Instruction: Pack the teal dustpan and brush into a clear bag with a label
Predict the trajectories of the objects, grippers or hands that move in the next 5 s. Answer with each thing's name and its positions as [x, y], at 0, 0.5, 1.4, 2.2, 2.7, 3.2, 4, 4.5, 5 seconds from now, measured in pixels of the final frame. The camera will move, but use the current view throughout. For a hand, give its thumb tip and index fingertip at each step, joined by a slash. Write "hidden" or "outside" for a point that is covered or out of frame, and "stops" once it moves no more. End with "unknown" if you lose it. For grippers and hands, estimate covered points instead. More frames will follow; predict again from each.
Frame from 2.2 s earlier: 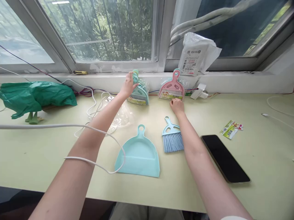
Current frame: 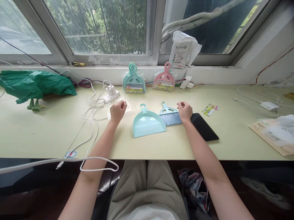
teal dustpan: [148, 123] [148, 123] [149, 122] [159, 117] [159, 117] [157, 121] [153, 116] [151, 116] [145, 111]
teal brush with blue bristles: [169, 114] [167, 114] [167, 116] [157, 117] [157, 117] [157, 120] [154, 115] [152, 114] [145, 110]
colorful paper label: [210, 109] [210, 109] [210, 109] [210, 109] [210, 109] [210, 109] [184, 109] [167, 108] [169, 111]
left hand: [124, 102]/[123, 108] [135, 109]/[132, 114] [138, 116]/[138, 119] [144, 119]/[149, 118] [144, 119]/[148, 118] [147, 110]/[143, 101] [147, 118]/[148, 111] [145, 116]/[145, 110] [140, 110]/[140, 105]
right hand: [180, 104]/[177, 105] [167, 110]/[170, 111] [166, 109]/[168, 109] [154, 117]/[154, 116] [155, 118]/[154, 117] [156, 113]/[160, 114] unknown

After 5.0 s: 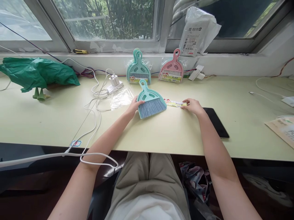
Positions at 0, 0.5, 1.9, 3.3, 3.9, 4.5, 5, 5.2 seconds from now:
teal dustpan: [150, 102] [152, 105] [153, 104] [155, 97] [154, 92] [155, 96] stops
teal brush with blue bristles: [150, 101] [152, 104] [153, 102] [154, 96] [153, 90] [154, 94] stops
colorful paper label: [175, 104] [173, 99] [155, 111] [159, 104] [158, 98] [159, 101] stops
clear plastic bag: [122, 99] [122, 99] [122, 99] [122, 99] [122, 99] [128, 95] stops
left hand: [144, 102]/[144, 96] [146, 103]/[146, 99] [151, 108]/[148, 99] [152, 104]/[146, 96] [142, 93]/[141, 89] [134, 102]/[137, 97] [137, 100]/[137, 100] [135, 101]/[136, 101]
right hand: [181, 107]/[182, 103] [174, 101]/[173, 95] [162, 105]/[167, 106] [160, 101]/[163, 99] [158, 96]/[163, 95] [160, 98]/[163, 96] stops

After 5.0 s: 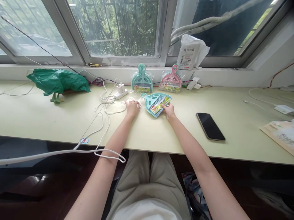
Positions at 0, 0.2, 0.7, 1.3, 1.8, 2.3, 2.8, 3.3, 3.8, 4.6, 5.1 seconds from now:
teal dustpan: [156, 103] [156, 104] [153, 106] [154, 103] [157, 101] [159, 97] [155, 98] [157, 95] [156, 95] [159, 93] [159, 93]
teal brush with blue bristles: [155, 101] [155, 102] [152, 104] [153, 102] [156, 100] [158, 95] [155, 97] [157, 94] [156, 94] [159, 93] [159, 93]
clear plastic bag: [134, 100] [134, 100] [133, 97] [137, 90] [140, 89] [143, 85] [148, 86] [153, 87] [152, 86] [155, 85] [156, 84]
left hand: [140, 105]/[140, 106] [139, 107]/[140, 107] [132, 102]/[132, 101] [139, 100]/[141, 100] [139, 99]/[140, 100] [140, 93]/[130, 89] [145, 97]/[146, 94] [155, 105]/[156, 103] [151, 99]/[152, 99] [154, 102]/[145, 93] [156, 103]/[145, 92]

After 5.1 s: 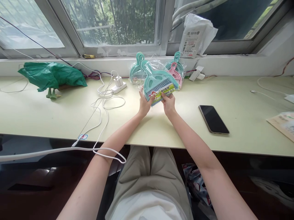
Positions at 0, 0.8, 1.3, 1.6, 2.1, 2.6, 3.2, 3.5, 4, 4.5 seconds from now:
teal dustpan: [158, 84] [162, 86] [163, 85] [164, 87] [157, 84] [160, 83] [157, 85] stops
teal brush with blue bristles: [158, 84] [162, 87] [163, 87] [164, 88] [157, 85] [160, 84] [157, 85] stops
colorful paper label: [162, 92] [164, 96] [164, 97] [165, 97] [160, 91] [164, 91] [161, 92] stops
clear plastic bag: [156, 75] [162, 76] [163, 76] [165, 79] [157, 77] [160, 80] [157, 84] stops
left hand: [156, 95]/[144, 85] [157, 100]/[148, 86] [158, 101]/[150, 87] [159, 102]/[151, 88] [151, 96]/[141, 84] [156, 95]/[145, 86] [152, 92]/[154, 92] [154, 93]/[156, 92] [155, 96]/[151, 91] [155, 96]/[151, 91]
right hand: [161, 92]/[164, 91] [169, 88]/[169, 91] [172, 87]/[168, 90] [175, 87]/[169, 90] [161, 94]/[164, 90] [162, 92]/[167, 90] [160, 94]/[164, 92] [161, 93]/[165, 91] [161, 94]/[164, 92] [158, 97]/[162, 91]

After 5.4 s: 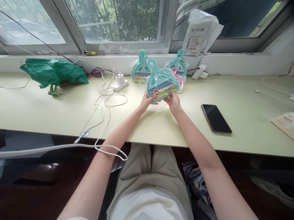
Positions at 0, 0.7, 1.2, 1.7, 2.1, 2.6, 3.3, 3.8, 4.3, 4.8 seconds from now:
teal dustpan: [161, 82] [161, 83] [160, 83] [161, 84] [162, 84] [162, 85] [161, 83] [153, 83] [154, 87] [157, 89]
teal brush with blue bristles: [161, 83] [161, 83] [160, 83] [161, 84] [162, 84] [162, 85] [161, 84] [153, 83] [154, 87] [157, 88]
colorful paper label: [164, 91] [163, 92] [163, 92] [163, 92] [164, 92] [164, 93] [162, 92] [155, 91] [157, 94] [159, 95]
clear plastic bag: [161, 84] [161, 85] [160, 85] [161, 85] [162, 85] [162, 86] [161, 84] [154, 84] [155, 89] [158, 90]
left hand: [158, 96]/[154, 88] [158, 95]/[153, 88] [158, 95]/[153, 87] [159, 96]/[154, 88] [160, 97]/[154, 89] [160, 97]/[155, 89] [157, 97]/[153, 88] [149, 94]/[146, 88] [150, 96]/[149, 94] [153, 98]/[151, 95]
right hand: [170, 88]/[168, 90] [171, 87]/[167, 90] [161, 95]/[163, 92] [162, 94]/[165, 92] [169, 90]/[167, 91] [172, 90]/[168, 92] [173, 88]/[167, 92] [177, 93]/[177, 84] [168, 92]/[166, 92] [170, 92]/[170, 93]

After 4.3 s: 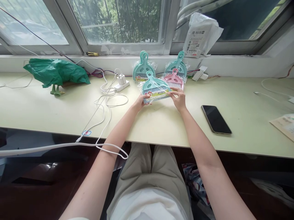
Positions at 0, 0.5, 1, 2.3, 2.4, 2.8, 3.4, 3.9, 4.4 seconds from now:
teal dustpan: [155, 88] [158, 89] [159, 90] [160, 86] [160, 86] [160, 86] [159, 88] [166, 90] [182, 85]
teal brush with blue bristles: [155, 87] [158, 89] [159, 89] [160, 86] [160, 86] [160, 87] [159, 89] [166, 90] [182, 85]
colorful paper label: [158, 95] [160, 96] [161, 97] [160, 96] [160, 96] [160, 96] [159, 97] [163, 98] [179, 93]
clear plastic bag: [156, 89] [159, 90] [159, 91] [160, 87] [160, 87] [160, 87] [159, 89] [166, 91] [181, 86]
left hand: [151, 97]/[150, 94] [154, 98]/[152, 96] [154, 99]/[153, 96] [150, 95]/[150, 92] [149, 95]/[150, 92] [155, 95]/[150, 92] [152, 95]/[148, 93] [156, 94]/[156, 93] [165, 91]/[167, 87]
right hand: [169, 93]/[167, 93] [171, 93]/[171, 94] [168, 95]/[170, 91] [168, 94]/[172, 90] [168, 94]/[172, 91] [168, 94]/[172, 91] [163, 100]/[169, 91] [171, 98]/[174, 95] [185, 94]/[190, 92]

